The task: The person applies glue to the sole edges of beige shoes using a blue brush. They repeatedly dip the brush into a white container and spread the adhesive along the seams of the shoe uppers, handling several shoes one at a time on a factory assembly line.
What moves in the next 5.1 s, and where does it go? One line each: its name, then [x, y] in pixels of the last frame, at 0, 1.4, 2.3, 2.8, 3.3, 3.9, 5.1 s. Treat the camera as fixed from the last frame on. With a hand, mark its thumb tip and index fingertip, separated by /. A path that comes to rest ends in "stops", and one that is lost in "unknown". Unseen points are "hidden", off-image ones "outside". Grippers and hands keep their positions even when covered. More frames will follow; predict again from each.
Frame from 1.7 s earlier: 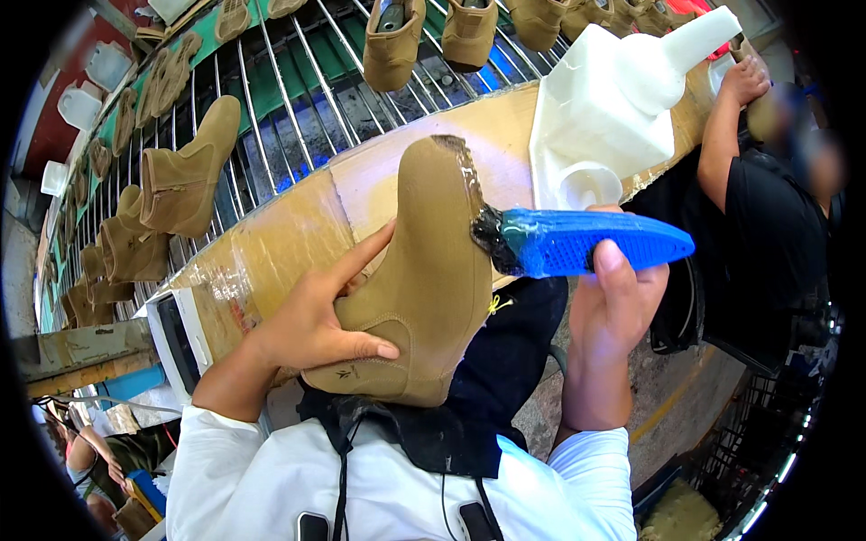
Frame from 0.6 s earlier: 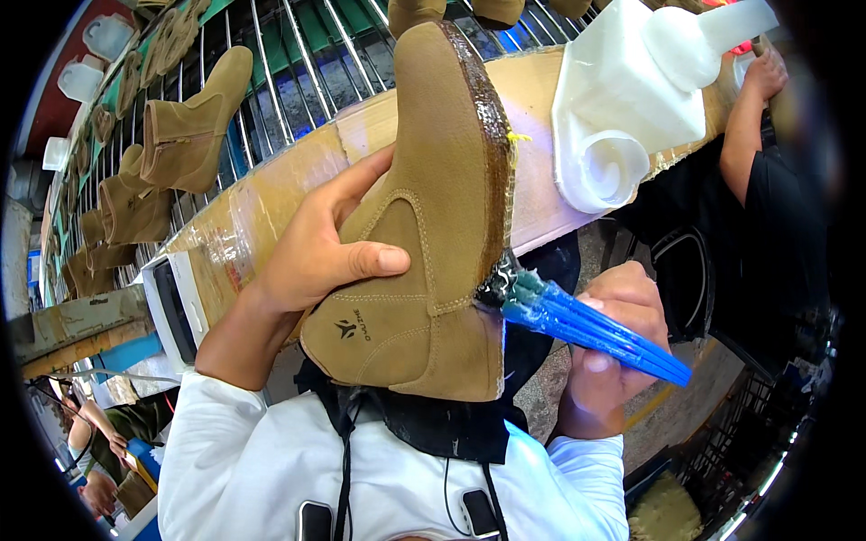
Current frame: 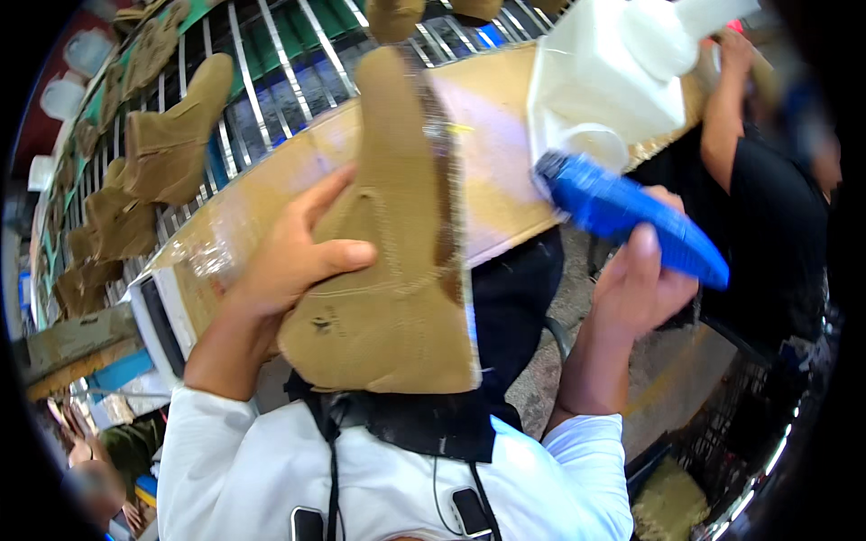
blue glue brush: [632, 216] [571, 298] [597, 357] [572, 318] [621, 187] [613, 174] [613, 174]
beige ankle boot: [390, 243] [365, 237] [352, 249] [348, 242] [257, 80] [341, 39] [346, 17]
left hand: [372, 248]/[369, 169] [323, 173]/[355, 158] [321, 190]/[379, 178] [326, 220]/[373, 213] [242, 28]/[259, 30] outside [275, 313]/[261, 288]
right hand: [628, 224]/[635, 199] [574, 334]/[577, 282] [581, 358]/[622, 331] [580, 294]/[586, 254] [622, 191]/[626, 194] [648, 231]/[641, 224] [398, 300]/[416, 296]

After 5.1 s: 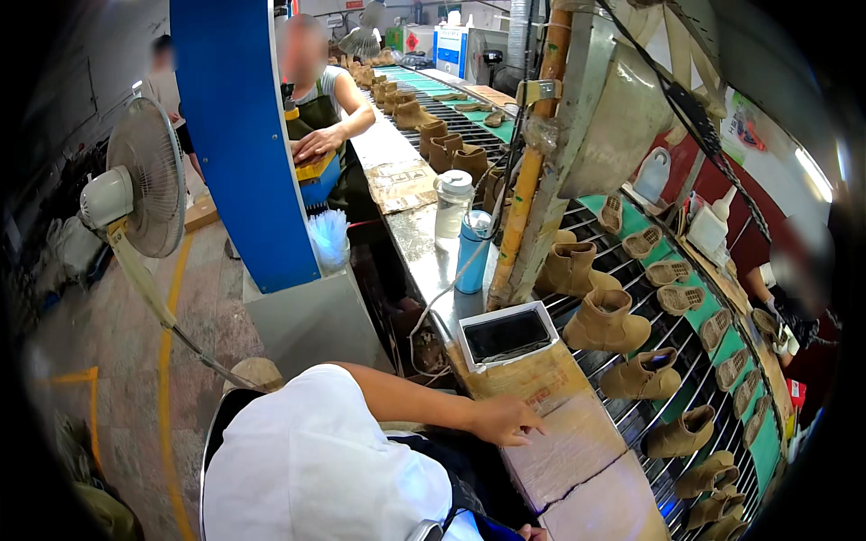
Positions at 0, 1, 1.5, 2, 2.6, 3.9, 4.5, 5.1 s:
beige ankle boot: [604, 325] [604, 325] [604, 325] [604, 325] [625, 330] [681, 406] [604, 467] [585, 510]
beige ankle boot with zipper: [640, 376] [640, 376] [661, 388] [667, 395] stops
left hand: [525, 445]/[542, 434] [550, 418]/[568, 395] [645, 394]/[648, 369] [621, 423]/[639, 399] [609, 376]/[623, 360] [652, 447]/[698, 396] [581, 492]/[622, 479] [604, 503]/[629, 498]
right hand: [534, 526]/[528, 534] [523, 534]/outside outside outside outside unknown

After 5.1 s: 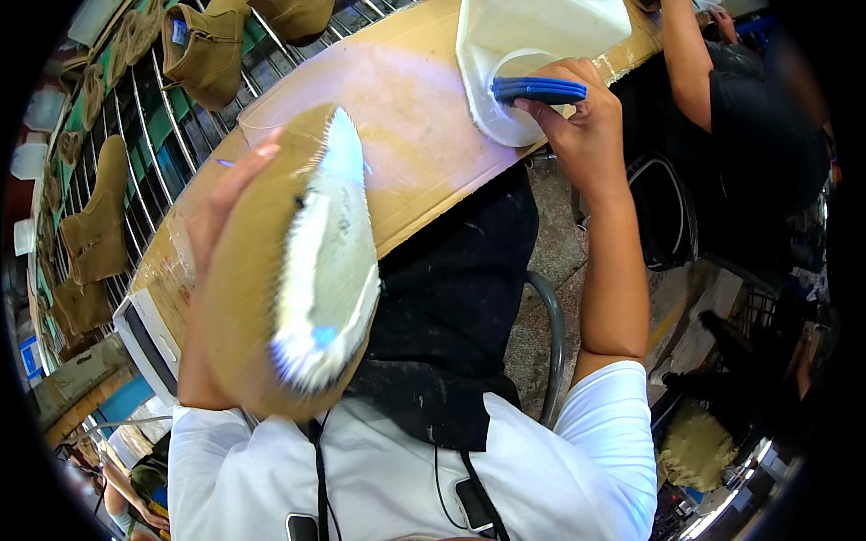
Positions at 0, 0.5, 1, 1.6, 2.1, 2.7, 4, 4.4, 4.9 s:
blue glue brush: [539, 91] [584, 109] [584, 125] [412, 104] [434, 175] [430, 152] [434, 172] [435, 214] [452, 301]
beige ankle boot: [288, 264] [324, 268] [319, 266] [310, 261] [312, 262] [309, 262] [308, 265] stops
left hand: [287, 202]/[273, 156] [318, 236]/[296, 211] [324, 250]/[327, 230] [323, 256]/[330, 241] [322, 257]/[317, 245] [323, 258]/[322, 245] [321, 252]/[320, 235] [321, 250]/[322, 232] [320, 247]/[323, 228]
right hand: [531, 97]/[537, 88] [574, 105]/[582, 102] [588, 118]/[587, 117] [411, 99]/[417, 101] [435, 184]/[436, 161] [429, 157]/[433, 143] [428, 182]/[440, 158] [424, 228]/[432, 201] [430, 340]/[447, 286]

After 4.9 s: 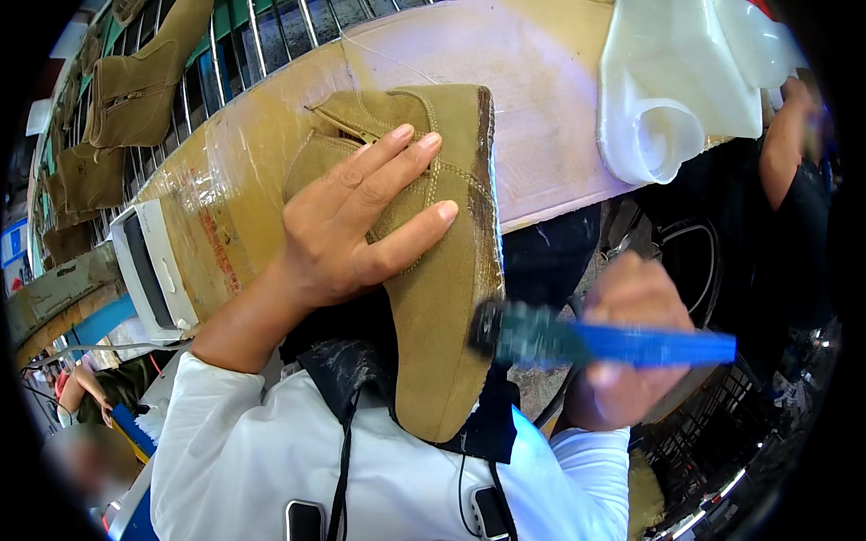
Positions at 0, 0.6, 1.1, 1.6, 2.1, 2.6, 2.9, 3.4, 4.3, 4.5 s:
blue glue brush: [602, 341] [628, 420] [662, 305] [728, 391] [784, 359] [707, 185] [696, 187] [688, 120] [671, 302] [651, 315]
beige ankle boot: [419, 246] [444, 258] [465, 250] [527, 220] [575, 148] [300, 63] [393, 147] [455, 231] [453, 201] [450, 205]
left hand: [422, 217]/[449, 202] [426, 211]/[495, 186] [430, 205]/[507, 151] [467, 183]/[523, 98] [485, 144]/[533, 35] [332, 160]/[328, 74] [356, 258]/[361, 101] [399, 325]/[439, 175] [404, 330]/[427, 140] [413, 327]/[433, 133]
right hand: [572, 376]/[592, 320] [605, 456]/[639, 388] [675, 356]/[668, 282] [721, 462]/[737, 365] [743, 411]/[803, 341] [698, 186]/[709, 177] [683, 186]/[689, 180] [714, 132]/[701, 115] [682, 358]/[672, 281] [652, 372]/[651, 298]

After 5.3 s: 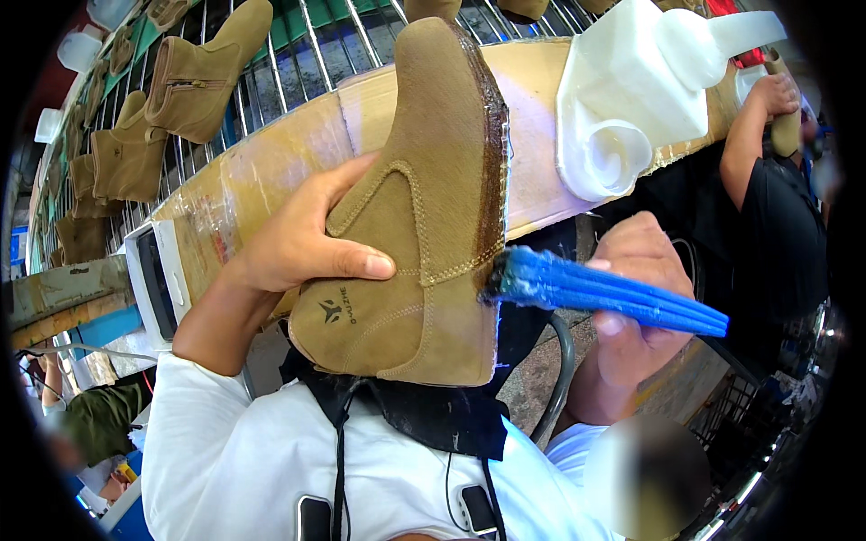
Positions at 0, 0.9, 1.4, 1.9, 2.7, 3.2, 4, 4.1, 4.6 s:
blue glue brush: [605, 292] [627, 175] [607, 213] [615, 281] [658, 298] [665, 274] [683, 165] [688, 208] [636, 334]
beige ankle boot: [417, 223] [397, 209] [414, 213] [407, 212] [389, 232] [354, 231] [381, 222] [387, 212] [370, 218]
left hand: [398, 271]/[418, 164] [379, 220]/[403, 164] [401, 206]/[415, 161] [371, 173]/[402, 150] [325, 159]/[395, 154] [442, 208]/[467, 130] [339, 169]/[388, 136] [322, 162]/[379, 149] [304, 164]/[364, 151]
right hand: [578, 313]/[597, 263] [628, 188]/[637, 174] [632, 215]/[626, 193] [629, 310]/[620, 264] [673, 348]/[691, 280] [667, 304]/[696, 252] [667, 195]/[680, 159] [671, 244]/[695, 189] [629, 357]/[662, 285]

